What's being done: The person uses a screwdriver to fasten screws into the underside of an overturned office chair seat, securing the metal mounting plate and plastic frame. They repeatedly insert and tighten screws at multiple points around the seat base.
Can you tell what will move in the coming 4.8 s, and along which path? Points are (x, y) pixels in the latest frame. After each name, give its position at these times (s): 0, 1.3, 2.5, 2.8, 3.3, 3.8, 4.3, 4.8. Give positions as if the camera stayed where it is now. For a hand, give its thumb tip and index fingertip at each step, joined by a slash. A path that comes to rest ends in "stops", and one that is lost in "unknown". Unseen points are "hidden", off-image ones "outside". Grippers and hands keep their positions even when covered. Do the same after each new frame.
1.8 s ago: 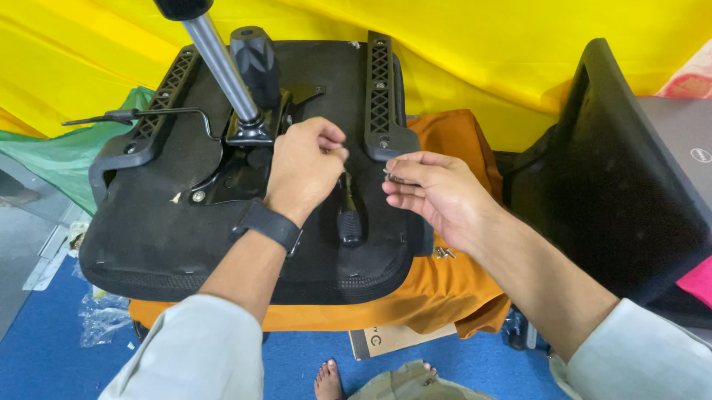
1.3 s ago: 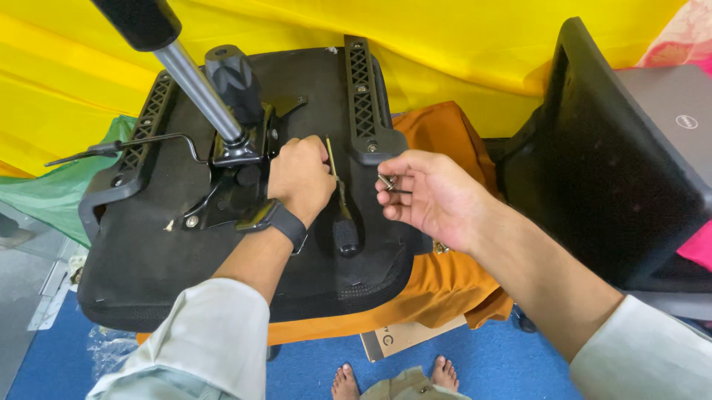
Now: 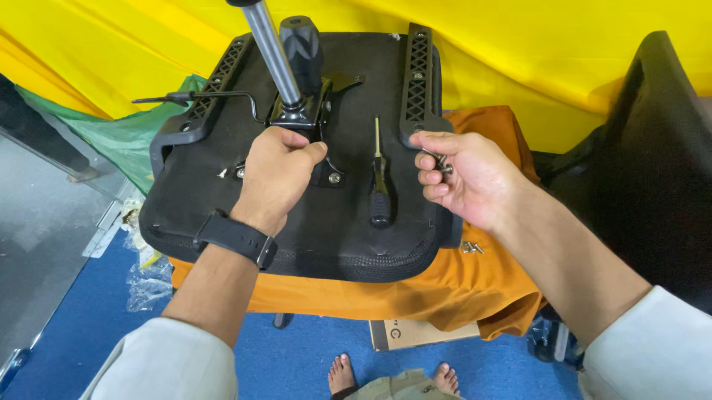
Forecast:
black-handled screwdriver: (379, 183) (506, 220) stops
metal screws with washers: (442, 164) (487, 216) hidden hidden (531, 219) hidden hidden hidden
left hand: (324, 147)/(309, 148) (368, 175)/(350, 163) (372, 175)/(357, 168) (373, 173)/(357, 167) (377, 177)/(360, 171) (374, 170)/(358, 169) (319, 61)/(273, 57) (294, 17)/(298, 43)
right hand: (422, 135)/(420, 142) (492, 227)/(515, 237) (508, 240)/(513, 236) (498, 245)/(501, 232) (528, 210)/(529, 215) (510, 152)/(497, 155) (489, 117)/(478, 130) (422, 92)/(443, 112)

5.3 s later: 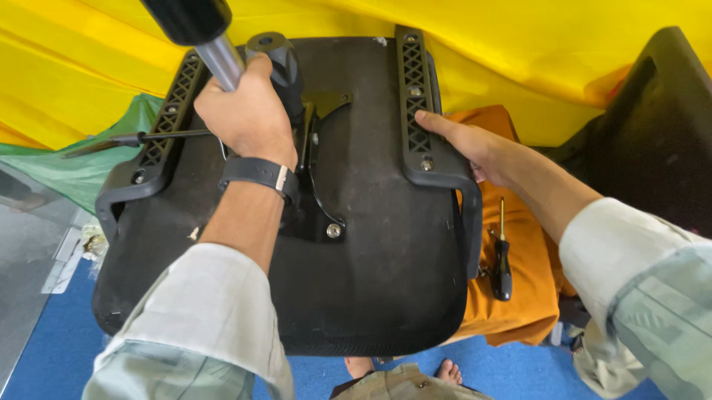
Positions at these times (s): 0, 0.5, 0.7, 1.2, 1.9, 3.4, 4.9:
black office chair seat with armrests and gas cylinder: (287, 194) (285, 197) (282, 201) (280, 204) (278, 211) (283, 210) (276, 159)
left hand: (258, 53)/(263, 72) (271, 56)/(253, 80) (277, 56)/(266, 78) (271, 56)/(264, 82) (263, 126)/(238, 116) (145, 282)/(159, 266) (129, 129)/(148, 117)
right hand: (422, 118)/(427, 154) (439, 139)/(425, 155) (444, 151)/(430, 165) (449, 154)/(435, 176) (432, 135)/(450, 176) (418, 57)/(413, 78) (485, 170)/(473, 165)

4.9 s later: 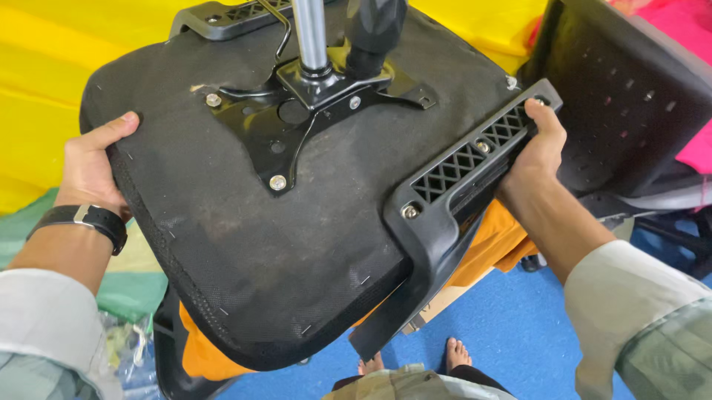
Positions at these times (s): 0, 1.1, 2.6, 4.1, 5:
black office chair seat with armrests and gas cylinder: (291, 144) (292, 151) (335, 157) (340, 155) (347, 145)
left hand: (131, 118)/(145, 105) (144, 86)/(154, 86) (224, 308)/(250, 280) (209, 283)/(215, 275) (184, 277)/(192, 279)
right hand: (534, 103)/(514, 104) (537, 160)/(514, 159) (544, 149)/(496, 178) (445, 51)/(429, 87) (462, 57)/(445, 68)

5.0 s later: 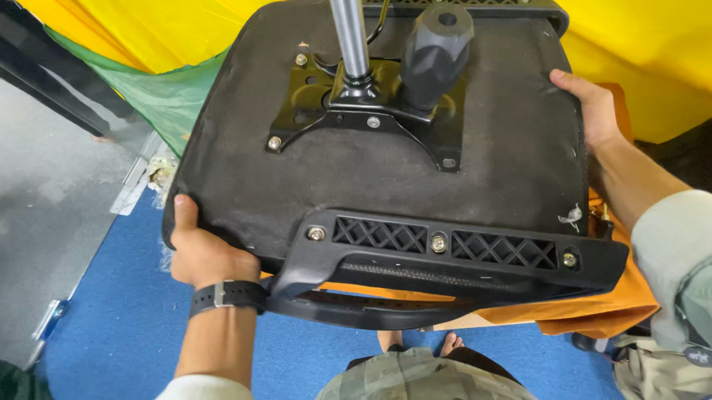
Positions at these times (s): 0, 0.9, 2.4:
black office chair seat with armrests and gas cylinder: (373, 133) (384, 147) (355, 119)
left hand: (181, 196)/(198, 201) (193, 118)/(204, 121) outside
right hand: (557, 72)/(537, 81) (630, 188)/(592, 173) (462, 273)/(466, 240)

